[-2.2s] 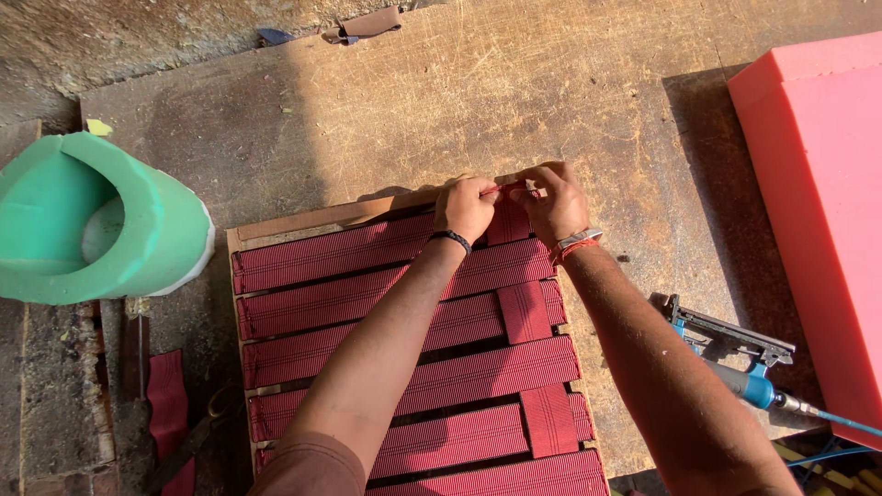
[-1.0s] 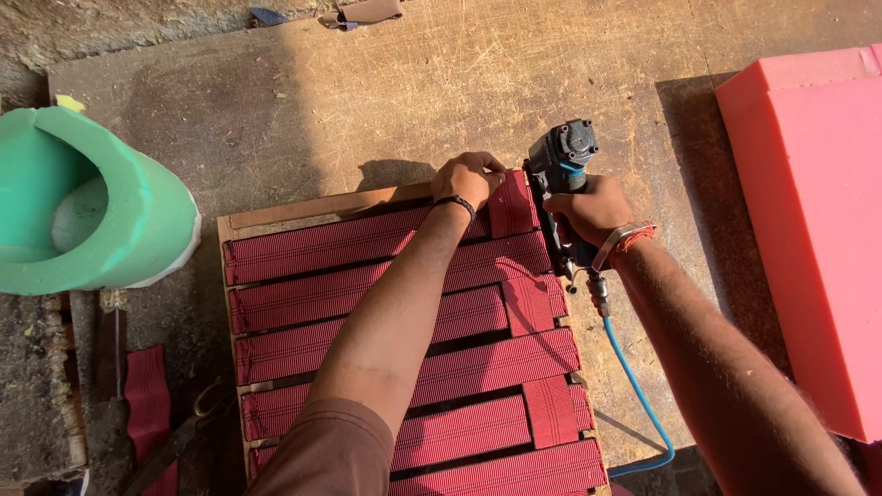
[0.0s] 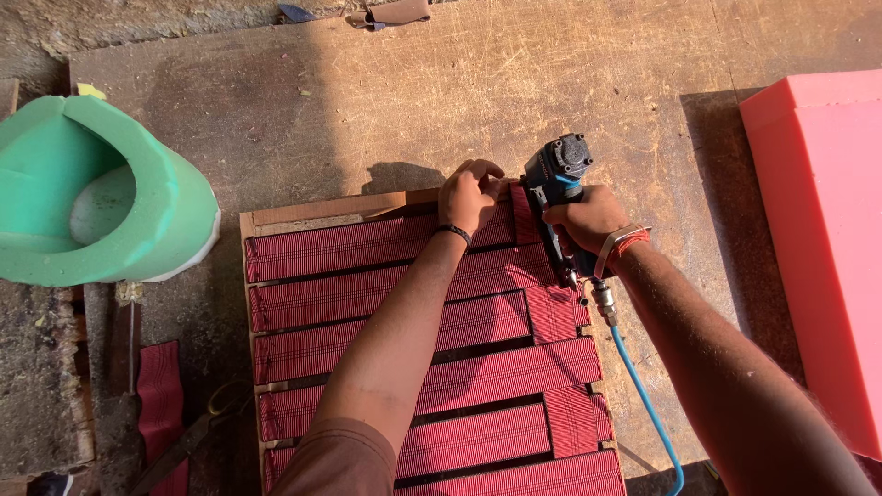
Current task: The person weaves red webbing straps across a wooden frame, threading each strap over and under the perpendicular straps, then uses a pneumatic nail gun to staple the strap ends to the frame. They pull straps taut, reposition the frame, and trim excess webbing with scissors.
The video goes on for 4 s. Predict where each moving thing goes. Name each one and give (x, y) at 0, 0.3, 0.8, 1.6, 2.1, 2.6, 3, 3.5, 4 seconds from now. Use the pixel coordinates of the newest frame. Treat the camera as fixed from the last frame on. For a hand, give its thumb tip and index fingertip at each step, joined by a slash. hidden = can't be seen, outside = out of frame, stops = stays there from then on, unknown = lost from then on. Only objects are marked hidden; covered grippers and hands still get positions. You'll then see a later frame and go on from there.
blue pneumatic staple gun: (561, 204) (547, 205) (629, 274) (651, 328) stops
long red webbing strap: (163, 413) (163, 413) (163, 413) (163, 413) (227, 399) (286, 426) (356, 426) (477, 425) (566, 404)
left hand: (499, 184)/(497, 176) (482, 180)/(492, 170) (510, 257)/(503, 215) (473, 439)/(455, 398) (244, 441)/(193, 441) outside/(231, 475) outside (459, 486)/(452, 443) outside
right hand: (551, 217)/(558, 223) (542, 218)/(550, 224) (607, 281)/(622, 255) (509, 383)/(502, 364) (466, 426)/(472, 371) (454, 428)/(479, 370) (374, 454)/(357, 441) (498, 473)/(489, 450) (595, 464)/(592, 435)

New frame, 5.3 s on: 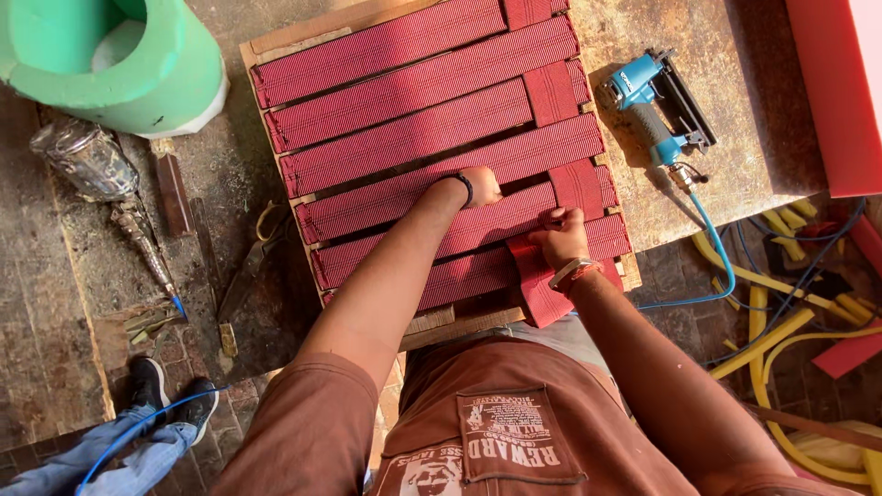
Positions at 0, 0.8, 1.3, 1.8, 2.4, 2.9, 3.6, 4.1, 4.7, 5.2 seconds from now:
long red webbing strap: (531, 269) (515, 219) (508, 219) (500, 204) (494, 169) (496, 179) (492, 179) stops
left hand: (508, 201)/(491, 202) (484, 110)/(480, 117) (480, 118)/(473, 123) (465, 124)/(461, 131) (448, 6)/(450, 13) (421, 35)/(416, 44) (435, 38)/(422, 48) (444, 5)/(434, 33) (458, 16)/(451, 0) (470, 12)/(465, 11)
right hand: (531, 236)/(553, 213) (471, 197)/(491, 147) (460, 188)/(489, 148) (494, 186)/(491, 160) (471, 136)/(478, 80) (436, 119)/(457, 77) (467, 102)/(466, 82) (491, 52)/(491, 35) (480, 17)/outside (481, 9)/(479, 0)

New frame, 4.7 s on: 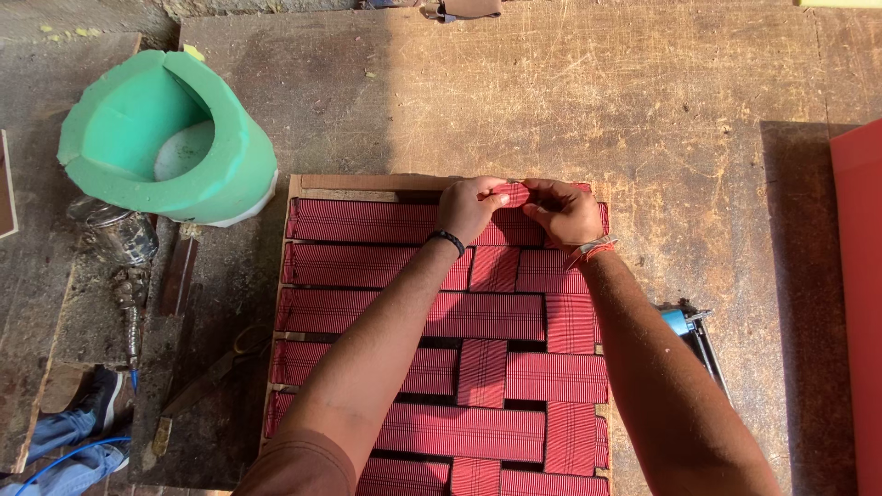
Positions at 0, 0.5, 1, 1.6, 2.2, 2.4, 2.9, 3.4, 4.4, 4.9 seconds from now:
blue pneumatic staple gun: (689, 342) (689, 342) (689, 342) (689, 342) (689, 342) (689, 342) (675, 353) (579, 224) (540, 205) (571, 217)
long red webbing strap: (482, 369) (482, 369) (482, 370) (482, 369) (495, 370) stops
left hand: (507, 193)/(506, 176) (520, 193)/(516, 189) (509, 182)/(508, 187) (510, 186)/(512, 185) (511, 184)/(512, 183) (509, 185)/(511, 187) (520, 188)/(513, 183) (524, 194)/(520, 187) (513, 216)/(481, 177) (495, 264)/(466, 218)
right hand: (527, 202)/(527, 182) (531, 194)/(531, 186) (572, 262)/(574, 251) (497, 290)/(513, 299) (522, 286)/(522, 290) (534, 288)/(545, 285) (644, 376)/(694, 344) (565, 238)/(576, 240) (538, 219)/(546, 228) (565, 218)/(573, 226)

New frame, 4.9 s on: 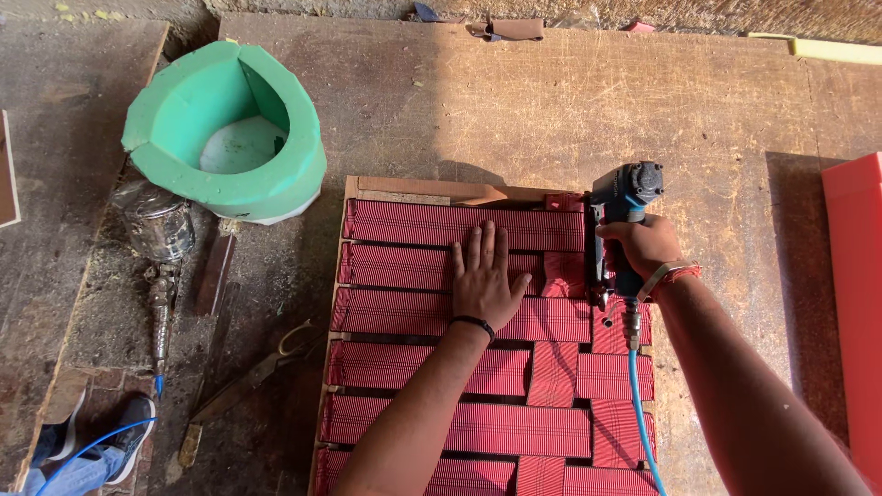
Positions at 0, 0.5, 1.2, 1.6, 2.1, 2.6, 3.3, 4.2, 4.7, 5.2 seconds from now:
blue pneumatic staple gun: (620, 227) (587, 255) (559, 367) (611, 436) (621, 420) (630, 432) (691, 400) (713, 441) stops
wooden frame with red webbing: (491, 350) (491, 350) (491, 350) (508, 381) (499, 395) (490, 396) (505, 393) stops
red webbing strap: (613, 375) (613, 375) (613, 375) (613, 375) (613, 375) (613, 375) (613, 375) (613, 375) (604, 397) (610, 444)
left hand: (530, 271)/(501, 226) (504, 326)/(485, 276) (426, 390)/(395, 352) (475, 457)/(437, 419) (476, 486)/(462, 435) outside/(468, 461) outside/(458, 469) outside/(569, 466) (555, 480)/(553, 475) (570, 475)/(591, 474)
right hand: (600, 230)/(606, 237) (566, 262)/(586, 253) (560, 374)/(539, 334) (598, 437)/(581, 392) (592, 422)/(598, 376) (611, 437)/(616, 394) (669, 401)/(670, 369) (585, 462)/(608, 457) (585, 464)/(576, 454) outside

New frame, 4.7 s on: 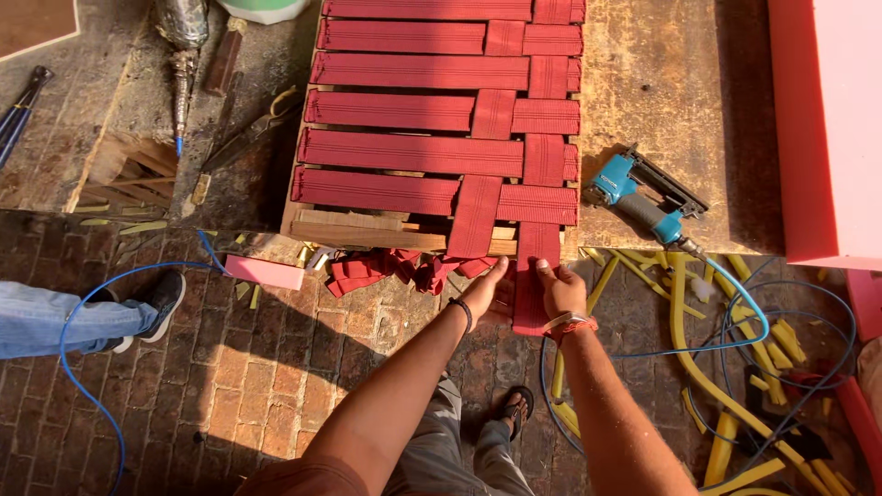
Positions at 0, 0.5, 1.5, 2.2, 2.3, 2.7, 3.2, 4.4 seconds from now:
red webbing strap: (543, 152) (544, 178) (539, 173) (538, 165) stops
left hand: (511, 260)/(517, 282) (519, 241)/(546, 263) (532, 321)/(536, 334) (525, 289)/(525, 305) (527, 296)/(525, 308) (525, 243)/(523, 253) (542, 253)/(545, 262) (532, 268)/(529, 292)
right hand: (542, 260)/(538, 263) (515, 330)/(521, 327) (540, 277)/(522, 196) (530, 272)/(520, 280) (531, 267)/(519, 281) (530, 265)/(518, 280) (522, 315)/(513, 317) (550, 282)/(520, 188)

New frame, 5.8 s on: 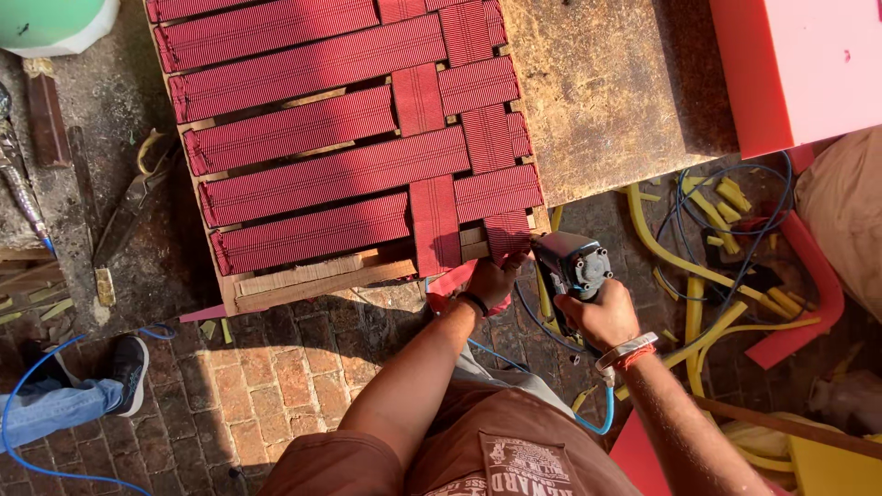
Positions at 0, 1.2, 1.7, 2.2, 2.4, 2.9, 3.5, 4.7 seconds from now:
blue pneumatic staple gun: (575, 276) (556, 251) (498, 126) stops
red webbing strap: (487, 138) (498, 137) (468, 53) stops
long red webbing strap: (418, 110) (418, 110) (418, 110) (426, 112) (427, 114) (429, 119) (432, 135) (436, 150)
left hand: (525, 253)/(521, 255) (537, 256)/(536, 274) (444, 228)/(425, 212) (447, 179)/(453, 184) (444, 151)/(474, 167) (453, 151)/(462, 164) (469, 233)/(477, 251) (442, 248)/(456, 252)
right hand: (561, 299)/(572, 312) (539, 263)/(555, 244) (491, 170)/(495, 131) (476, 225)/(471, 234) (470, 233)/(462, 241) (496, 237)/(488, 192) (482, 229)/(477, 170) (447, 241)/(458, 263)

